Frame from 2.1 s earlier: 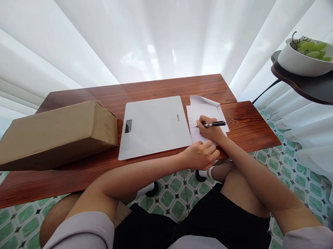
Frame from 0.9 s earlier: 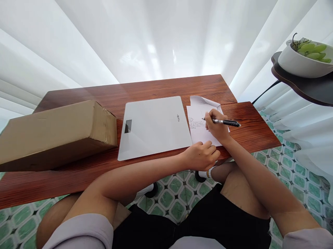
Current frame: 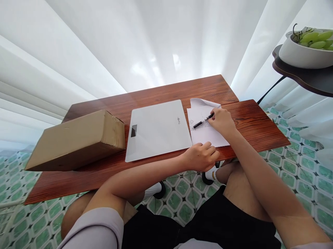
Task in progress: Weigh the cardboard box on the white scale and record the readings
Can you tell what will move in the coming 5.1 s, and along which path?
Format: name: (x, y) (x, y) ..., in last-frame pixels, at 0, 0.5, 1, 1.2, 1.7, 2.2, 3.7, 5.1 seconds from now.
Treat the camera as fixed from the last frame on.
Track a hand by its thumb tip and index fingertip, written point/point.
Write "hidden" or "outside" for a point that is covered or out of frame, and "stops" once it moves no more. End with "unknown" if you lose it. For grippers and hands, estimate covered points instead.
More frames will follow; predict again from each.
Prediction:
left hand: (213, 158)/(210, 158) (213, 159)/(208, 162) (181, 161)/(179, 161) (167, 160)/(164, 160) (133, 157)/(131, 164) (111, 152)/(112, 159) (36, 158)/(24, 149) (35, 159)/(29, 149)
right hand: (212, 119)/(210, 116) (198, 113)/(199, 119) (186, 120)/(189, 125) (183, 122)/(187, 128) (172, 142)/(178, 146) (167, 154)/(176, 157) (92, 142)/(109, 123) (89, 144)/(99, 126)

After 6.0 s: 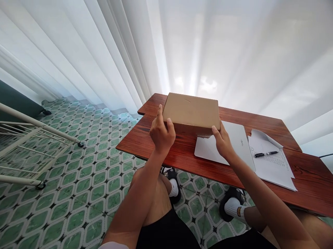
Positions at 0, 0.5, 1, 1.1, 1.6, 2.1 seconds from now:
brown cardboard box: (191, 114) (220, 117) (242, 126) (244, 127) (244, 131) (243, 133)
left hand: (168, 119)/(162, 105) (190, 124)/(190, 110) (205, 129)/(209, 118) (207, 130)/(211, 119) (206, 133)/(210, 123) (205, 133)/(211, 124)
right hand: (214, 126)/(212, 114) (247, 130)/(243, 118) unknown

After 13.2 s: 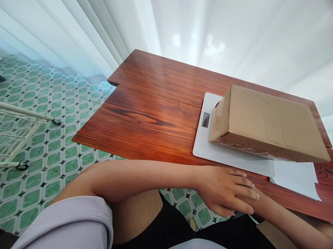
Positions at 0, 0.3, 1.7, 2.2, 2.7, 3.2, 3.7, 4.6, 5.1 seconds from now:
right hand: (227, 196)/(254, 175) (221, 192)/(263, 188) (209, 190)/(215, 192) (207, 187)/(210, 188) (207, 186)/(211, 186) (308, 175)/(291, 177) (332, 147)/(329, 129) (306, 145)/(285, 143) (307, 145)/(287, 136)

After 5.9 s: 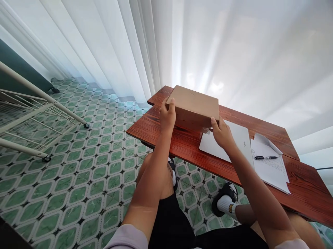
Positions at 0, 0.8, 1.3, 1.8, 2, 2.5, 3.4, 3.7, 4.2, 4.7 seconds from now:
brown cardboard box: (194, 109) (187, 113) (186, 115) (185, 116) (185, 116) (182, 115) stops
left hand: (172, 99)/(173, 97) (167, 105)/(167, 101) (166, 109)/(165, 103) (165, 112)/(163, 103) (166, 112)/(165, 99) (204, 134)/(208, 131) (232, 177)/(224, 175) (231, 175)/(224, 175) (258, 191)/(259, 190) (277, 197)/(279, 194)
right hand: (212, 117)/(210, 116) (204, 119)/(203, 122) (205, 120)/(201, 123) (203, 122)/(199, 123) (204, 123)/(199, 123) (217, 132)/(212, 132) (228, 169)/(229, 171) (226, 171)/(229, 173) (276, 159)/(270, 153) (266, 159)/(264, 155)

